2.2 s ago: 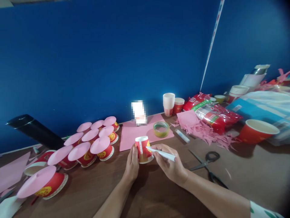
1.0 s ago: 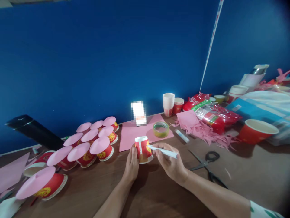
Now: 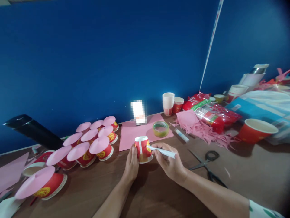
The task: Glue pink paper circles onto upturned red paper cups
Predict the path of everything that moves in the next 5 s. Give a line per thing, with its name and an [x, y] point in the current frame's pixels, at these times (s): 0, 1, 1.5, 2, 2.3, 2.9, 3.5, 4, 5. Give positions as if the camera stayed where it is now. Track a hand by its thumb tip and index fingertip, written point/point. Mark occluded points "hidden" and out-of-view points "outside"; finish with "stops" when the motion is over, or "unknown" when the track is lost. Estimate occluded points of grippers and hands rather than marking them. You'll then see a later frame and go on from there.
red paper cup with gold emblem: [143, 150] [143, 149] [143, 149] [138, 144] [139, 143] [140, 143] [140, 143] [143, 144] [145, 145]
left hand: [134, 147]/[138, 143] [134, 146]/[138, 142] [134, 148]/[135, 144] [131, 147]/[133, 140] [132, 147]/[132, 142] [138, 147]/[137, 140] [139, 148]/[137, 140] [144, 148]/[143, 143] [147, 150]/[145, 145]
right hand: [157, 151]/[153, 149] [157, 153]/[152, 150] [158, 150]/[155, 149] [155, 151]/[148, 146] [155, 149]/[149, 143] [156, 147]/[152, 139] [156, 147]/[151, 139] [160, 148]/[153, 144] [158, 149]/[152, 146]

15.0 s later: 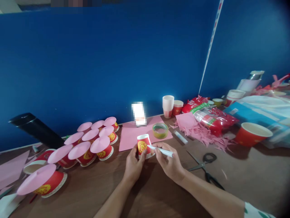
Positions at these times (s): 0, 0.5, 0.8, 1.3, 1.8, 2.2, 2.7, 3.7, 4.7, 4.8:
red paper cup with gold emblem: [145, 146] [145, 146] [144, 146] [143, 145] [140, 141] [140, 140] [138, 141] stops
white pen-shaped tool: [161, 151] [161, 151] [162, 149] [165, 146] [159, 148] [160, 150] [157, 151] stops
left hand: [145, 150]/[144, 144] [145, 150]/[144, 144] [145, 150]/[144, 145] [144, 150]/[142, 143] [137, 147]/[138, 141] [135, 146]/[136, 141] [133, 145]/[136, 141] [144, 150]/[134, 139] [142, 151]/[136, 140] [141, 151]/[136, 140]
right hand: [157, 150]/[153, 148] [157, 150]/[152, 148] [158, 149]/[154, 147] [161, 145]/[157, 143] [156, 148]/[152, 140] [156, 149]/[152, 142] [154, 151]/[150, 145] stops

